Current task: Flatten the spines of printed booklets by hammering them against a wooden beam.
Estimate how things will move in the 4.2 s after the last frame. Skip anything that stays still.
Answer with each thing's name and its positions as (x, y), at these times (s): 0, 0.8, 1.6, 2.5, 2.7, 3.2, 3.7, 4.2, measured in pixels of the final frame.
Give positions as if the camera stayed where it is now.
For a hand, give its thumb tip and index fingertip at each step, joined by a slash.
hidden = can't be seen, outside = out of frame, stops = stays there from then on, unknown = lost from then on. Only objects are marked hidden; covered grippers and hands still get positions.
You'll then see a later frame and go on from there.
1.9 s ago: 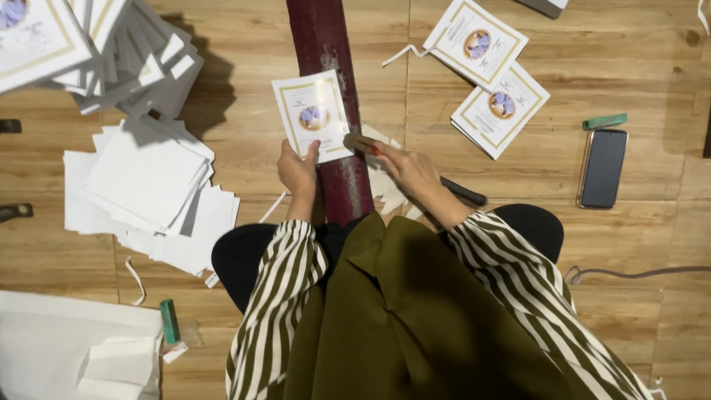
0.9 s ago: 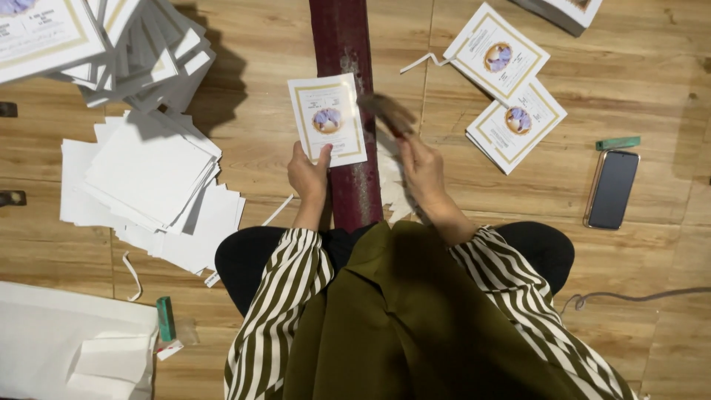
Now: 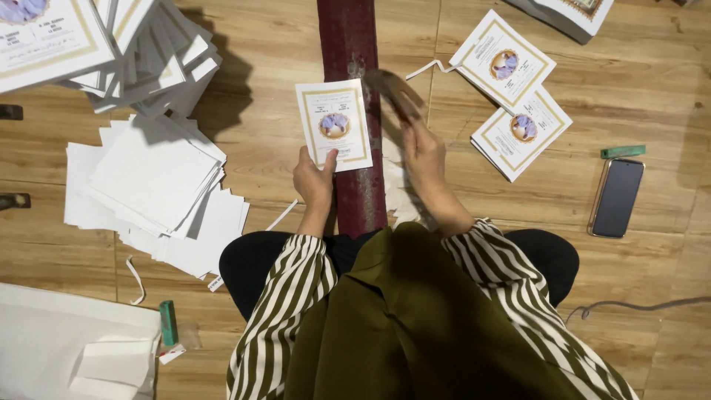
claw hammer with orange and black handle: (413, 124) (397, 113) (398, 119) (413, 161) (417, 172) (433, 174) (474, 145) (436, 161)
white booklet with gold border: (334, 126) (336, 127) (340, 125) (343, 124) (343, 125) (343, 123) (352, 112) (345, 133)
left hand: (337, 153)/(317, 155) (340, 151)/(320, 154) (342, 150)/(321, 154) (345, 150)/(324, 153) (345, 150)/(325, 153) (345, 151)/(323, 153) (322, 144)/(321, 124) (331, 154)/(317, 162)
right hand: (401, 131)/(395, 123) (386, 106)/(386, 97) (388, 109)/(387, 96) (402, 152)/(399, 143) (408, 163)/(405, 156) (412, 174)/(411, 170) (471, 143)/(469, 126) (427, 158)/(424, 154)

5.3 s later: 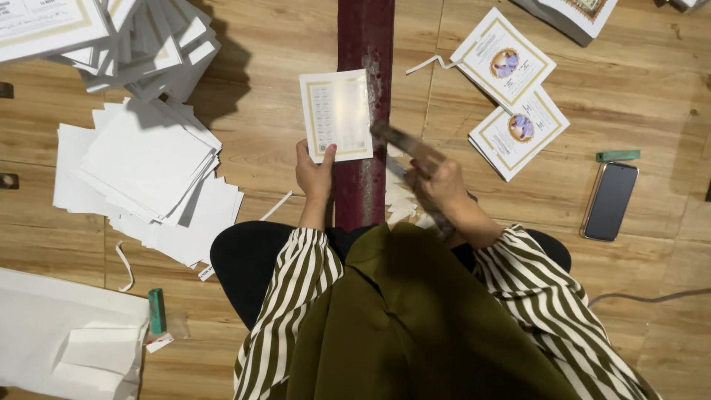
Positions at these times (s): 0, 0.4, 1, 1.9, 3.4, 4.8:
claw hammer with orange and black handle: (429, 162) (416, 152) (427, 139) (411, 129) (412, 100) (424, 170)
right hand: (406, 158)/(414, 164) (404, 151)/(412, 151) (411, 147)/(417, 151) (400, 121)/(411, 131) (393, 97)/(396, 110) (414, 159)/(422, 166)

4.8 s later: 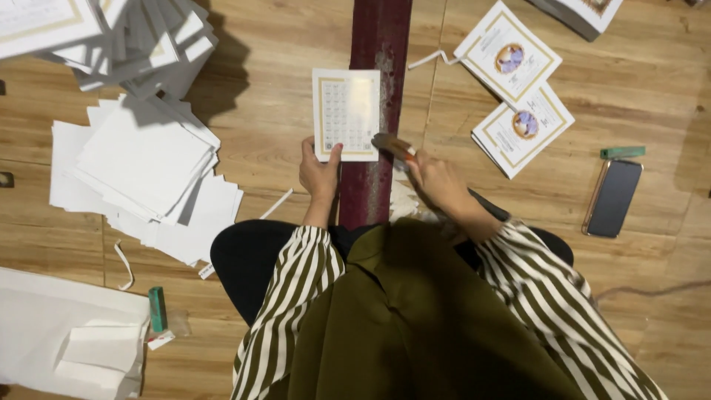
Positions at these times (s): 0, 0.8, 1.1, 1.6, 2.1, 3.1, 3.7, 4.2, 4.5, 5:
claw hammer with orange and black handle: (428, 170) (423, 163) (429, 151) (424, 151) (433, 124) (420, 117) (434, 143) (432, 158) stops
white booklet with gold border: (345, 114) (344, 115) (345, 113) (346, 111) (345, 108) (345, 114) outside outside outside outside
white booklet with gold border: (508, 56) (508, 56) (508, 56) (508, 56) (508, 56) (508, 56) (508, 56) (508, 56) (508, 56) (510, 37)
left hand: (342, 143)/(320, 137) (340, 144)/(318, 139) (340, 144)/(319, 138) (341, 143)/(319, 137) (341, 142)/(319, 137) (341, 142)/(319, 137) outside (137, 10)/outside (246, 75)/(204, 32) (366, 187)/(363, 159)
right hand: (417, 158)/(425, 165) (410, 161)/(419, 168) (418, 150)/(428, 159) (409, 141)/(420, 149) (415, 125)/(419, 142) (400, 106)/(411, 118) (426, 144)/(433, 125) (526, 97)/(537, 103) (505, 85)/(518, 97) (483, 64)/(503, 43)

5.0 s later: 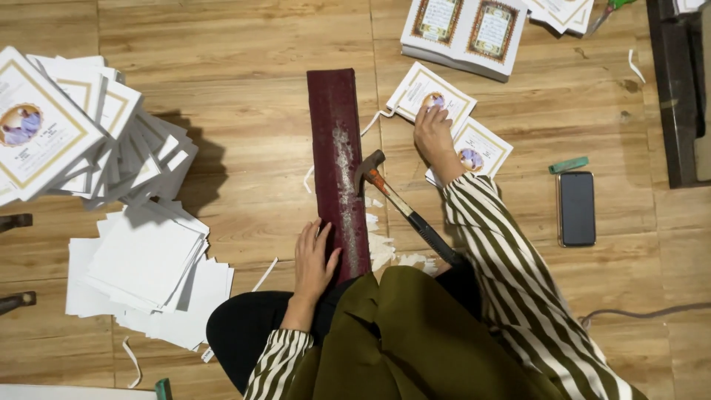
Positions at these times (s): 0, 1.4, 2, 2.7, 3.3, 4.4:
claw hammer with orange and black handle: (402, 207) (395, 196) (393, 176) (392, 170) (399, 194) (403, 169)
white booklet with gold border: (432, 101) (325, 203) (327, 194) (327, 196) (328, 196) (323, 180)
left hand: (339, 247)/(330, 223) (328, 212)/(315, 212) (327, 206)/(312, 203) (329, 207)/(314, 203) (330, 205)/(314, 202) (325, 194)/(311, 192)
right hand: (419, 124)/(429, 106) (385, 203)/(393, 201) (383, 190)/(382, 175) (382, 183)/(377, 168) (388, 195)/(384, 181) (393, 186)/(388, 172)

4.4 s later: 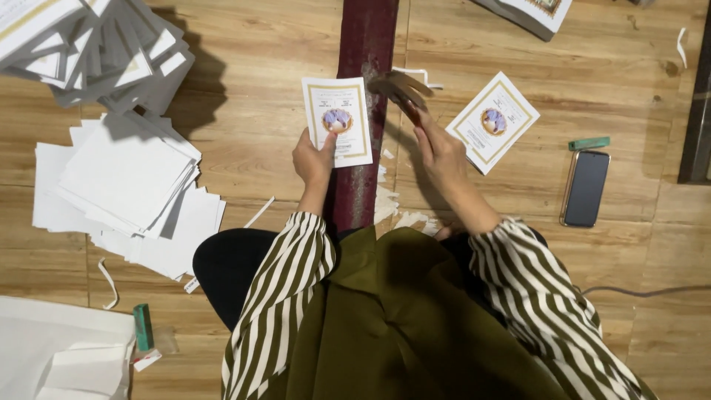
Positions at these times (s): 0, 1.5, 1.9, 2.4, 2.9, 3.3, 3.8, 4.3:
claw hammer with orange and black handle: (424, 122) (419, 158) (430, 158) (430, 170) (419, 166) (423, 130) (422, 116) (409, 108)
white booklet with gold border: (337, 121) (339, 111) stops
left hand: (336, 137)/(320, 133) (337, 126)/(322, 123) (338, 125)/(323, 122) stops
right hand: (416, 138)/(413, 122) (411, 153)/(408, 137) (417, 157)/(414, 145) (411, 167)/(408, 156) (401, 162)/(396, 147) (416, 137)/(415, 119) (409, 125)/(409, 111) (403, 108)/(405, 84)

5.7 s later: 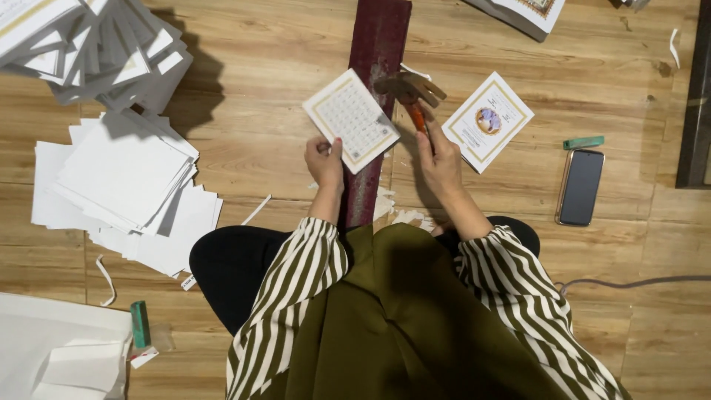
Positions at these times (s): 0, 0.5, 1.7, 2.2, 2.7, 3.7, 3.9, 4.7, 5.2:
claw hammer with orange and black handle: (424, 129) (433, 129) (425, 131) (411, 125) (423, 98) (406, 95) (408, 92) (409, 119) (420, 87)
white booklet with gold border: (351, 120) (342, 105) (341, 100) (343, 103) (344, 103) (345, 106) (345, 104) stops
left hand: (339, 140)/(325, 140) (344, 122)/(326, 115) stops
right hand: (417, 139)/(421, 119) (422, 135)/(421, 121) (412, 140)/(412, 128) (402, 126)/(401, 106) (409, 108)/(411, 92) (397, 96)/(402, 74) (398, 100)/(399, 78) (400, 123)/(400, 97) (413, 104)/(418, 79)

